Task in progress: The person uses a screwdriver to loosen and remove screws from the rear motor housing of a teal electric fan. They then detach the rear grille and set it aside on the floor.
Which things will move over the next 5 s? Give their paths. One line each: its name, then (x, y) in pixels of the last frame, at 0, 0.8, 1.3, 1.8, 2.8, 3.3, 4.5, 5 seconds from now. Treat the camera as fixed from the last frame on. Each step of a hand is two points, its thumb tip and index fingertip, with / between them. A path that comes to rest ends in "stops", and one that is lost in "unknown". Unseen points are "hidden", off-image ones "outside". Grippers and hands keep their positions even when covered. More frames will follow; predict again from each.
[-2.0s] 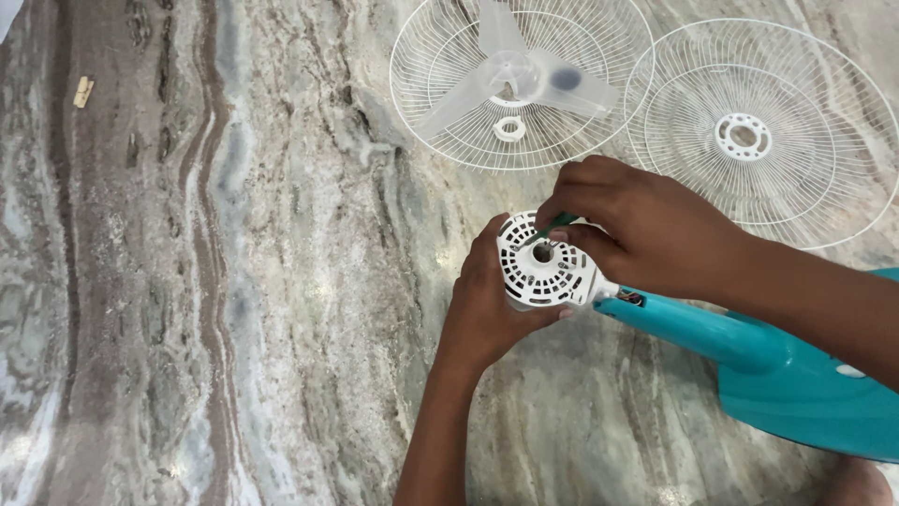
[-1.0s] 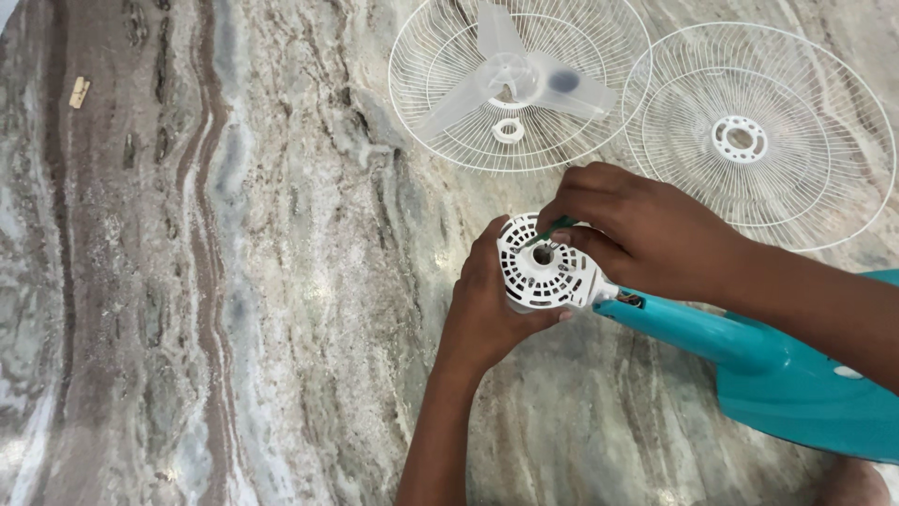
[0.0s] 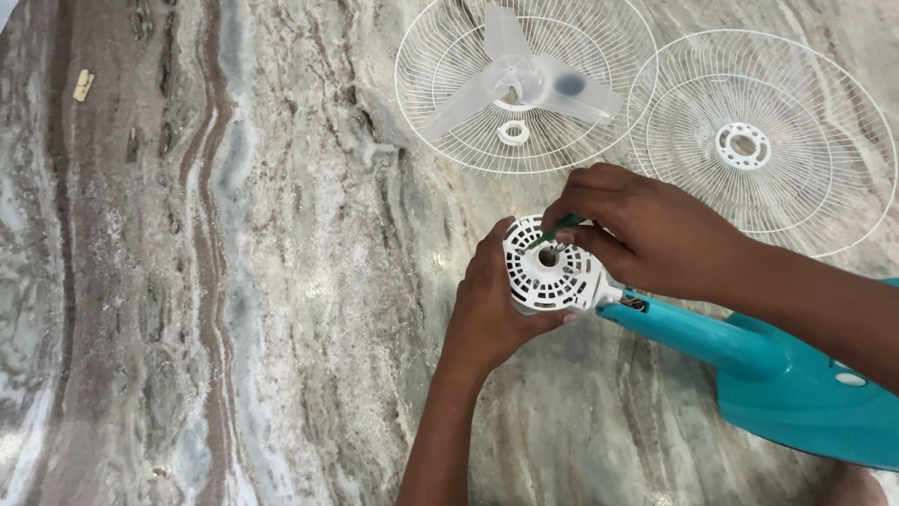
green-handled screwdriver: (558, 228) (554, 232) (554, 232) (555, 226) (556, 223) (571, 208) (678, 168) (701, 222)
right hand: (564, 240)/(553, 226) (554, 253)/(554, 230) (546, 251)/(551, 235) (544, 245)/(550, 231) (539, 242)/(557, 227) (546, 223)/(580, 217) (673, 139)/(672, 167) (694, 244)/(703, 228)

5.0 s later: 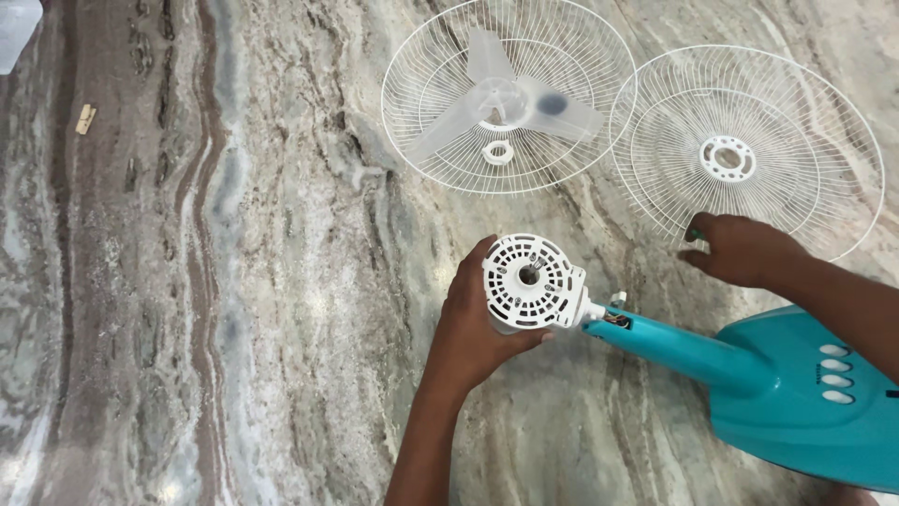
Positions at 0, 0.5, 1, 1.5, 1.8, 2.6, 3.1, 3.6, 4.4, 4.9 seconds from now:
green-handled screwdriver: (692, 235) (690, 265) (688, 268) (688, 273) (689, 276) (690, 276) (689, 287) (683, 294) (678, 300) (668, 269)
teal fan body with white motor: (694, 354) (695, 359) (696, 360) (694, 362) (698, 364) (719, 360) (726, 370) (713, 369) (697, 358) (640, 353)
white rear fan grille with open hub: (728, 159) (740, 185) (737, 190) (735, 196) (742, 203) (774, 209) (767, 214) (746, 204) (720, 194) (711, 191)
left hand: (550, 338)/(491, 236) (549, 339)/(492, 236) (545, 339)/(495, 236) (552, 344)/(494, 242) (546, 342)/(489, 235) (562, 331)/(504, 247) (590, 335)/(491, 243) (570, 275)/(554, 262) (562, 274)/(549, 266) (511, 272)/(500, 264)
right hand: (686, 257)/(695, 240) (686, 281)/(701, 273) (686, 289)/(700, 279) (690, 296)/(705, 283) (692, 300)/(700, 286) (700, 303)/(694, 280) (698, 312)/(687, 284) (696, 321)/(680, 286) (692, 327)/(674, 287) (674, 293)/(666, 267)

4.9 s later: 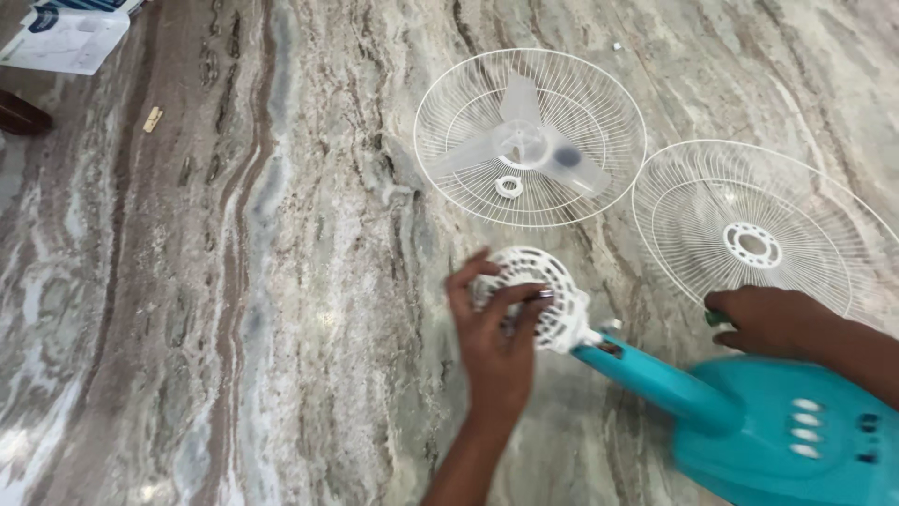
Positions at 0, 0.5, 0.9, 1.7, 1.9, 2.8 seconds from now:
green-handled screwdriver: (716, 318) (763, 279) (800, 261) (874, 291) (815, 274) outside
teal fan body with white motor: (674, 389) (496, 361) (559, 486) (575, 448) (546, 435) (655, 385)
white rear fan grille with open hub: (753, 245) (799, 241) (826, 241) outside outside (787, 215)
left hand: (556, 301)/(547, 294) (560, 264)/(569, 263) (578, 357)/(556, 363) (542, 371)/(552, 361) (488, 339)/(550, 294) outside/(492, 391)
right hand: (721, 343)/(715, 316) (733, 297)/(748, 287) (755, 281)/(766, 267) (843, 298)/(846, 271) (814, 284)/(807, 260) (640, 476)/(627, 469)

